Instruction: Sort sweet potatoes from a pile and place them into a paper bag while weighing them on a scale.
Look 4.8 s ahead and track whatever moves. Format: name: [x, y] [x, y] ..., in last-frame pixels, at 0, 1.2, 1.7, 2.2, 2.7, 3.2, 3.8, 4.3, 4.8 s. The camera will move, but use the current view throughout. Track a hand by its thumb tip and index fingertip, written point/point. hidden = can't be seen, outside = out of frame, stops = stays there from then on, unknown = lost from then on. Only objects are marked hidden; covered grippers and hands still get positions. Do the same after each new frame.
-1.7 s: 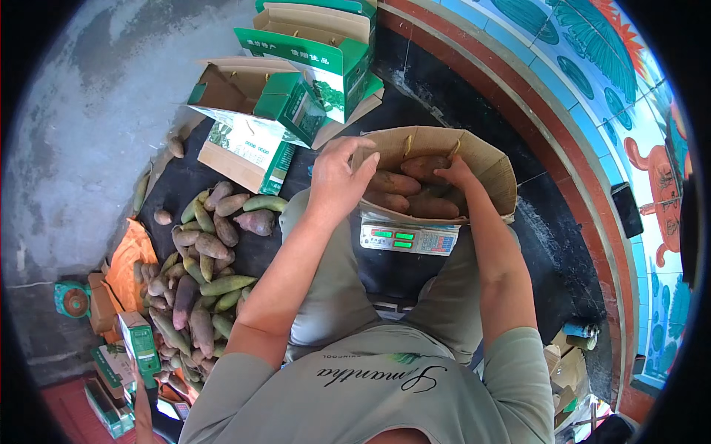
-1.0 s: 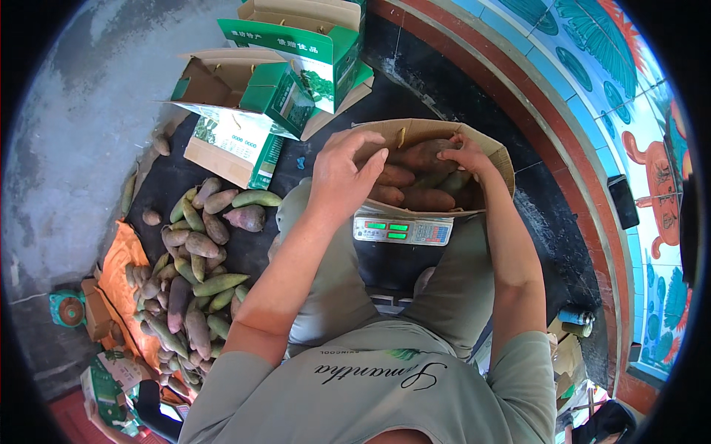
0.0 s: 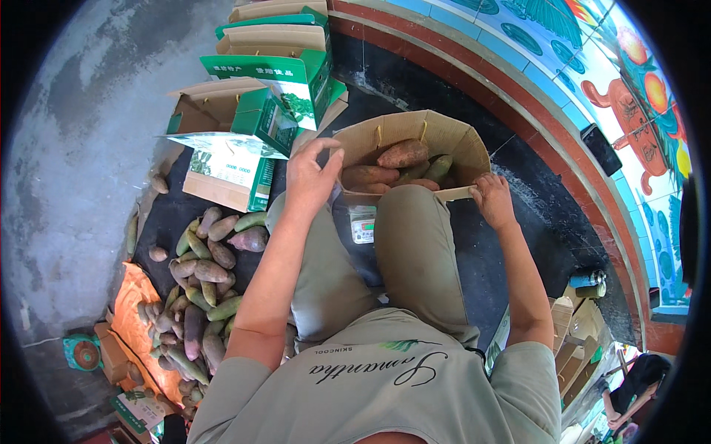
green and brown paper bag with yellow handles: [411, 158] [395, 161] [468, 176] [559, 253] [565, 269] [554, 260] stops
green and brown paper bag with yellow handles: [552, 327] [552, 327] [552, 327] [552, 327] [552, 327] [541, 365] [625, 273] [455, 120] [407, 158]
left hand: [341, 155]/[337, 147] [391, 201]/[389, 192] [454, 207]/[454, 202] [533, 252]/[532, 251] [442, 152]/[445, 151] [430, 151]/[432, 151] [405, 139]/[406, 137] [349, 123]/[345, 111] [343, 124]/[339, 112]
right hand: [474, 190]/[479, 185] [436, 123]/[434, 122] [516, 165]/[514, 163] [575, 242]/[575, 241] [568, 312]/[584, 306] [533, 355]/[534, 361] [604, 307]/[610, 303] [484, 170]/[485, 158] [425, 193]/[427, 188]

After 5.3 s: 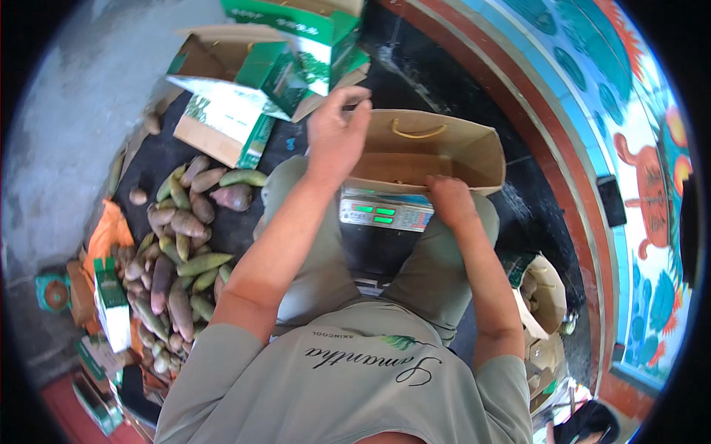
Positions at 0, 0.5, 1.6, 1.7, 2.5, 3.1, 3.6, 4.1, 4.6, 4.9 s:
green and brown paper bag with yellow handles: [535, 293] [535, 293] [535, 293] [535, 293] [535, 293] [531, 289] [531, 288] [529, 291] [512, 328] [512, 332]
left hand: [368, 106]/[366, 96] [365, 110]/[368, 100] [372, 110]/[375, 105] [372, 111]/[374, 105] [372, 111]/[374, 107] [376, 112]/[379, 110] [375, 114]/[377, 112] [377, 117]/[379, 113] [391, 119]/[395, 117] [394, 116]/[396, 113]
right hand: [433, 194]/[435, 189] [420, 193]/[423, 186] [418, 193]/[420, 186] [420, 193]/[420, 187] [487, 186]/[492, 180] [507, 278]/[519, 277] [508, 275]/[515, 275] [508, 284]/[514, 283] [496, 365]/[497, 363] [517, 362]/[517, 360]

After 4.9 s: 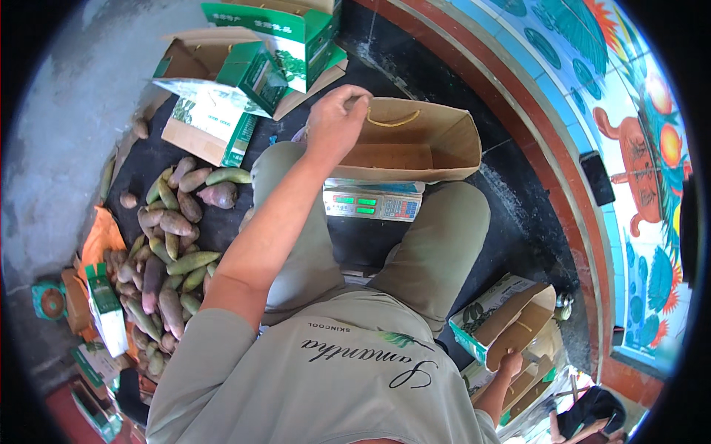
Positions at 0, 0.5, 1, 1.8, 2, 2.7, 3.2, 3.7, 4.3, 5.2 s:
green and brown paper bag with yellow handles: [505, 322] [498, 340] hidden hidden hidden hidden hidden hidden hidden hidden
short brown sweet potato: [247, 220] [247, 220] [247, 220] [247, 220] [260, 218] [256, 238] [235, 146] [364, 145] [369, 148] [376, 151]
left hand: [366, 102]/[368, 99] [387, 92]/[388, 90] [400, 100]/[398, 101] [254, 167]/[253, 168] [264, 211]/[258, 205] [277, 233]/[271, 220] [245, 146]/[218, 136] [382, 135]/[374, 101] [382, 159]/[381, 143] [323, 93]/[321, 87]
right hand: [512, 352]/[513, 350] [546, 257]/[547, 254] [444, 184]/[443, 167] [411, 180]/[412, 173] [411, 185]/[413, 177] [407, 184]/[407, 177] [395, 182]/[402, 173] [392, 182]/[396, 173] [390, 181]/[390, 172] [395, 182]/[394, 179]

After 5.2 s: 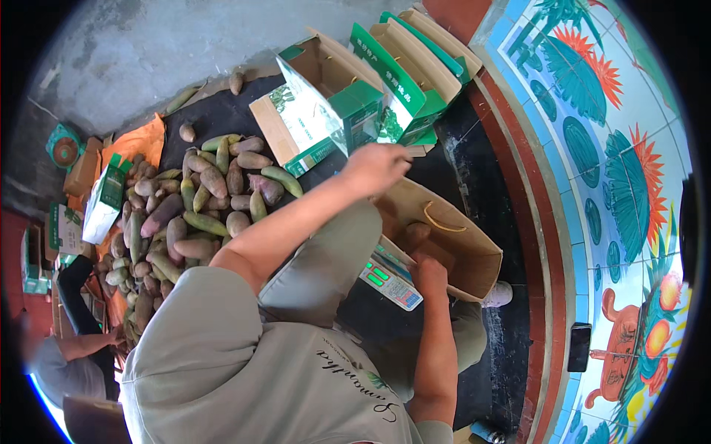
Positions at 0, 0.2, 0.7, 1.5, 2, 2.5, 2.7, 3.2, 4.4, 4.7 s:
long brown sweet potato: hidden [305, 238] [305, 238] [315, 249] [304, 251] [315, 158] [371, 153] [408, 227] [411, 232] [407, 234]
left hand: [407, 166]/[408, 160] [327, 165]/[327, 163] [291, 248]/[289, 239] [317, 256]/[325, 244] [309, 274]/[303, 258] [304, 177]/[284, 158] [354, 168]/[337, 134] [411, 222]/[415, 213] [402, 235]/[409, 225] [411, 231]/[415, 227]

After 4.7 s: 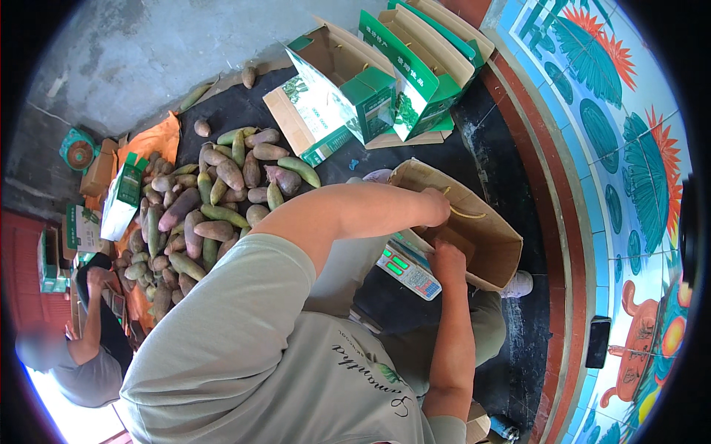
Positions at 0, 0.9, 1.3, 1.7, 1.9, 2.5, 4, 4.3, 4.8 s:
yellow-green root vegetable with a thin tail: hidden hidden hidden hidden hidden [252, 255] [303, 171] [381, 131] [470, 255]
left hand: [430, 222]/[433, 218] [434, 164]/[436, 157] [300, 206]/[299, 205] [276, 249]/[279, 235] [275, 252]/[279, 230] [285, 258]/[288, 250] [303, 149]/[306, 144] [402, 86]/[408, 81] [502, 232]/[507, 231]

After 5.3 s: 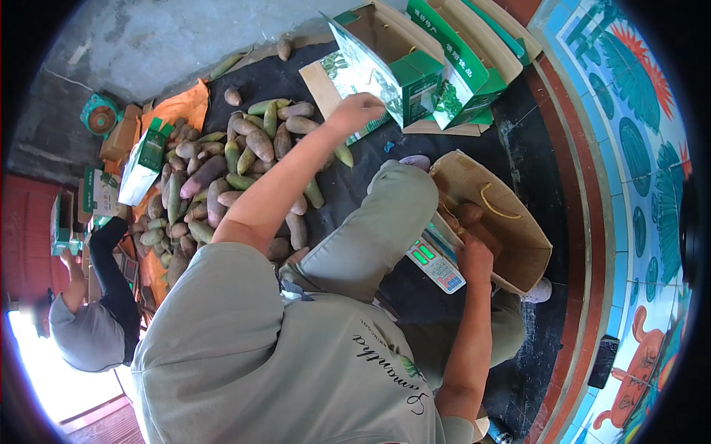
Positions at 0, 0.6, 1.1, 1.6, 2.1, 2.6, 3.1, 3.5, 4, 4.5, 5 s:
large plump brown sweet potato: [298, 204] [292, 197] [286, 198] [288, 200] [310, 219] [310, 218] [322, 177] [434, 138] [497, 230] [496, 258] [496, 258]
left hand: [387, 112]/[384, 109] [305, 208]/[287, 200] [304, 204]/[276, 207] [295, 199]/[292, 205] [310, 210]/[307, 216] [314, 233]/[307, 210] [319, 189]/[310, 169] [417, 157]/[417, 113] [500, 240]/[504, 208] [505, 189]/[511, 180] [310, 186]/[308, 186]

